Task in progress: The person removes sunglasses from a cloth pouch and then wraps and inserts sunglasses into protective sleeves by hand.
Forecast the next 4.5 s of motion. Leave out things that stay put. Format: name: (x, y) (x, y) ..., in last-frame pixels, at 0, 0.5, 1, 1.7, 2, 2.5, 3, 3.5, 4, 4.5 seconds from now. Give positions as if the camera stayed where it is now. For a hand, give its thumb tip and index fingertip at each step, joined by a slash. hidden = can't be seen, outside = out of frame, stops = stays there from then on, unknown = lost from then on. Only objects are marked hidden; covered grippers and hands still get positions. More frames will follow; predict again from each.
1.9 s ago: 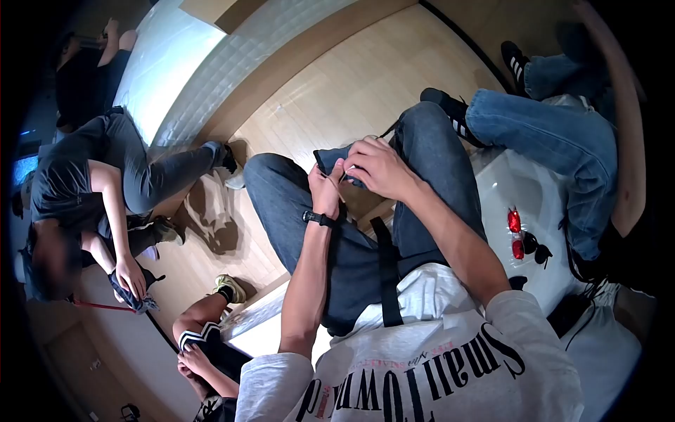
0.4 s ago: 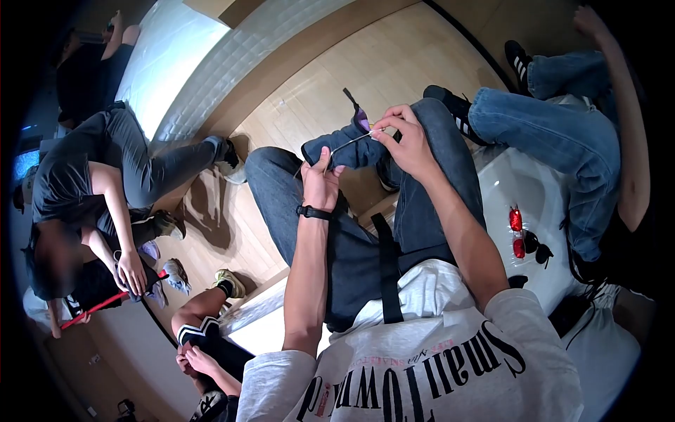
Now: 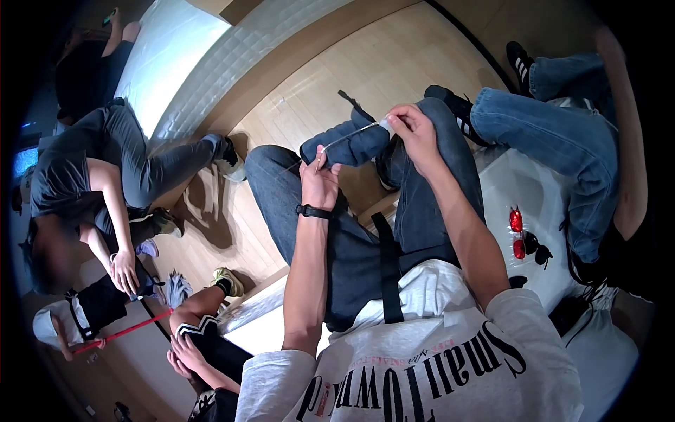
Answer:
blue-gray cloth with purple lining: (344, 142) (342, 146) (341, 150) (350, 145) (348, 145) (350, 147) (357, 143) (354, 142) (351, 147) (362, 140)
yellow-lens sunglasses: (346, 140) (349, 143) (348, 148) hidden hidden hidden hidden hidden (359, 149) (363, 140)
left hand: (318, 148)/(320, 142) (324, 148)/(325, 144) (330, 149)/(331, 146) (327, 147)/(328, 144) (333, 148)/(337, 142) (323, 146)/(326, 144) (339, 147)/(343, 145) (332, 148)/(331, 145) (342, 153)/(339, 147) (344, 149)/(344, 145)
right hand: (390, 119)/(388, 116) (377, 137)/(376, 127) (370, 142)/(370, 136) (381, 122)/(384, 114) (372, 127)/(375, 137) (373, 129)/(382, 123) (375, 126)/(372, 140) (378, 123)/(376, 127) (365, 145)/(367, 148) (386, 120)/(384, 121)

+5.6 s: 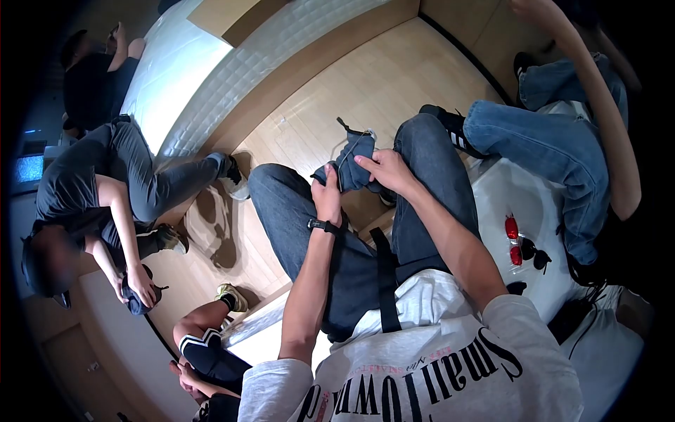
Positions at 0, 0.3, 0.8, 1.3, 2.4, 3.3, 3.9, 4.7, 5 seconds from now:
blue-gray cloth with purple lining: (351, 161) (355, 162) (358, 156) (350, 165) (378, 179) (368, 182) (370, 192) (382, 204) (470, 240)
yellow-lens sunglasses: (349, 157) (350, 164) (350, 157) (350, 156) (340, 155) (348, 156) (344, 160) (364, 166) (468, 213)
left hand: (330, 165)/(340, 171) (310, 168)/(330, 164) (331, 171)/(341, 162) (330, 179)/(339, 164) (315, 169)/(322, 158) (342, 170)/(350, 170) (343, 168)/(355, 185) (329, 179)/(346, 168) (345, 173)/(362, 162)
right hand: (357, 159)/(371, 173) (375, 137)/(369, 148) (378, 140)/(377, 151) (364, 173)/(371, 178) (374, 153)/(364, 149) (367, 170)/(355, 151) (359, 170)/(346, 160) (363, 173)/(357, 173) (452, 234)/(450, 224)

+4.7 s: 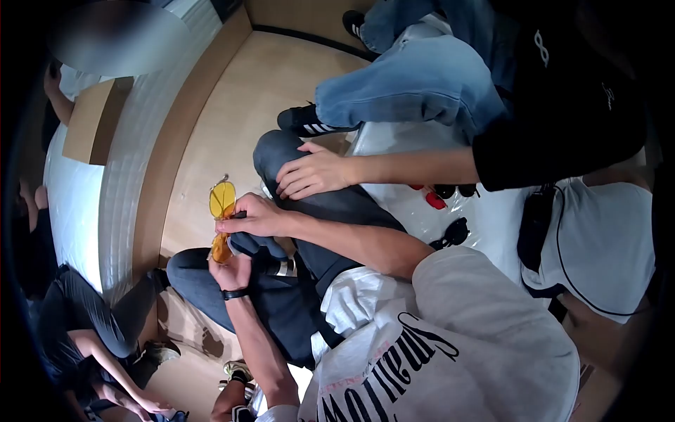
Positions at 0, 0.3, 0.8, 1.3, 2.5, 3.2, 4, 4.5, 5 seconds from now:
blue-gray cloth with purple lining: (256, 243) (322, 242) (500, 228) (447, 209) (380, 261) (331, 295) (153, 148) (137, 152) (153, 187)
yellow-lens sunglasses: (221, 222) (297, 224) (476, 213) hidden (474, 206) stops
red-lens sunglasses: (430, 196) (430, 196) (430, 196) (421, 189) (394, 183) (304, 209) (153, 173) (147, 182) (144, 205)
left hand: (212, 245)/(221, 226) (216, 234)/(228, 214) (239, 227)/(246, 216) (249, 227)/(254, 216) (237, 233)/(239, 221) (206, 239)/(207, 225) (135, 169)/(144, 155) (136, 166)/(141, 173) (128, 189)/(137, 195)
right hand: (221, 230)/(222, 229) (294, 251)/(293, 239) (484, 218)/(486, 212) (434, 197)/(441, 190) (381, 233)/(392, 230) (295, 269)/(304, 263) (112, 132)/(123, 129) (104, 141)/(115, 136) (142, 188)/(144, 177)

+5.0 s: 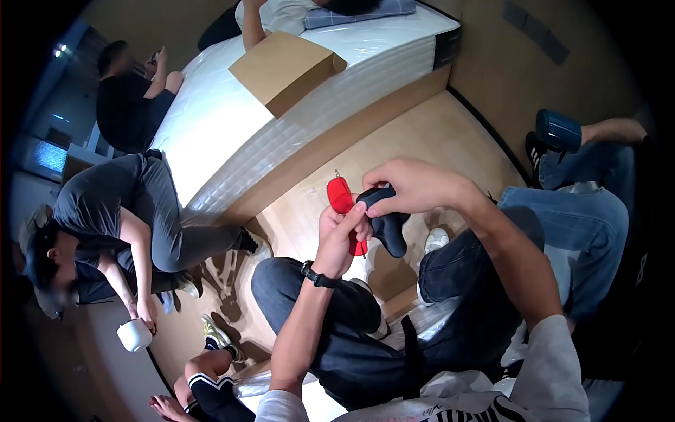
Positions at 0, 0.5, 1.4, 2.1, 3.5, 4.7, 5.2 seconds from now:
blue-gray cloth with purple lining: (386, 219) (378, 176) (386, 207) (388, 203) (394, 200) (395, 212) (401, 222)
red-lens sunglasses: (347, 215) (342, 207) (355, 217) (359, 218) (327, 210) (331, 201) (331, 207)
left hand: (360, 200)/(363, 212) (359, 193)/(360, 182) (373, 218)/(364, 185) (387, 217)/(369, 184) (370, 210)/(364, 209) (367, 199)/(364, 202) (364, 204)/(358, 205)
right hand: (377, 213)/(377, 201) (374, 162)/(371, 152) (365, 208)/(373, 192) (374, 201)/(380, 187) (383, 191)/(377, 179) (374, 205)/(373, 196) (371, 207)/(371, 200)

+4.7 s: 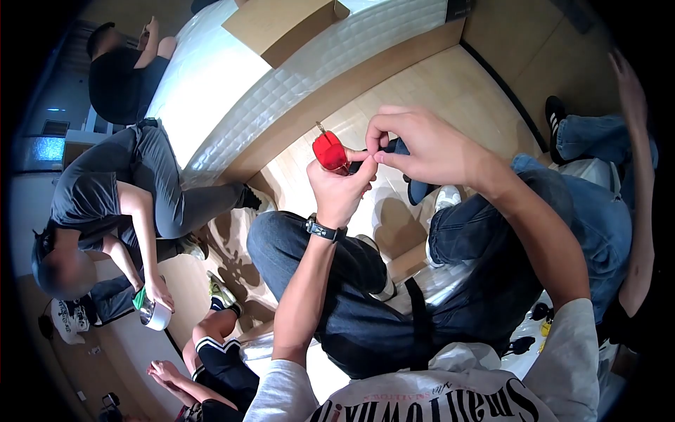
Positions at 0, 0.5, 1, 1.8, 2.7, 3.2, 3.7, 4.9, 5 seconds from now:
blue-gray cloth with purple lining: (406, 169) (413, 180) (412, 174) (414, 164) (425, 158) (403, 167) (415, 175) (393, 168) (395, 162)
red-lens sunglasses: (331, 155) (333, 162) (330, 156) (350, 167) (364, 167) (379, 188) (371, 169) (363, 199) (366, 201)
left hand: (374, 153)/(370, 156) (370, 159)/(364, 159) (367, 149)/(359, 151) (378, 161)/(371, 159) (392, 166)/(376, 175) (406, 185)/(402, 175) (404, 183)/(395, 174) (315, 143)/(390, 152) (313, 147)/(396, 158)
right hand: (382, 160)/(381, 150) (379, 162)/(379, 154) (375, 156)/(378, 151) (385, 137)/(383, 127) (393, 147)/(386, 134) (386, 169)/(378, 158) (385, 171)/(381, 131) (377, 163)/(384, 141) (380, 149)/(395, 121)

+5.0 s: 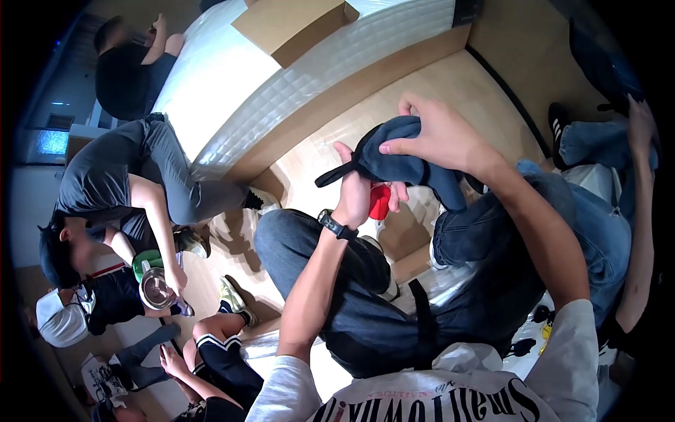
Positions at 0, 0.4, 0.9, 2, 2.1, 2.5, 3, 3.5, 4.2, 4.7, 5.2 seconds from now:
blue-gray cloth with purple lining: (406, 158) (397, 161) (410, 131) (401, 142) (397, 136) (397, 122) (399, 151) (398, 158) (383, 155) (392, 158) (389, 157)
red-lens sunglasses: (378, 195) (382, 200) (398, 172) (386, 178) (388, 180) (411, 162) (426, 181) (431, 188) (416, 179) (427, 179) (423, 173)
left hand: (327, 141)/(407, 155) (337, 149)/(415, 157) (393, 145)/(410, 152) (386, 147)/(395, 165) (385, 146)/(395, 162) (381, 143)/(374, 146) (388, 153)/(381, 148) (387, 147)/(387, 147) (364, 140)/(375, 141) (375, 149)/(364, 148) (374, 145)/(377, 150)
right hand: (393, 146)/(407, 119) (394, 171)/(404, 139) (409, 133)/(417, 121) (400, 127)/(406, 113) (392, 128)/(399, 113) (396, 116)/(401, 95) (398, 137)/(396, 108) (400, 154)/(385, 128) (386, 153)/(404, 158) (390, 155)/(409, 154) (390, 149)/(397, 150)

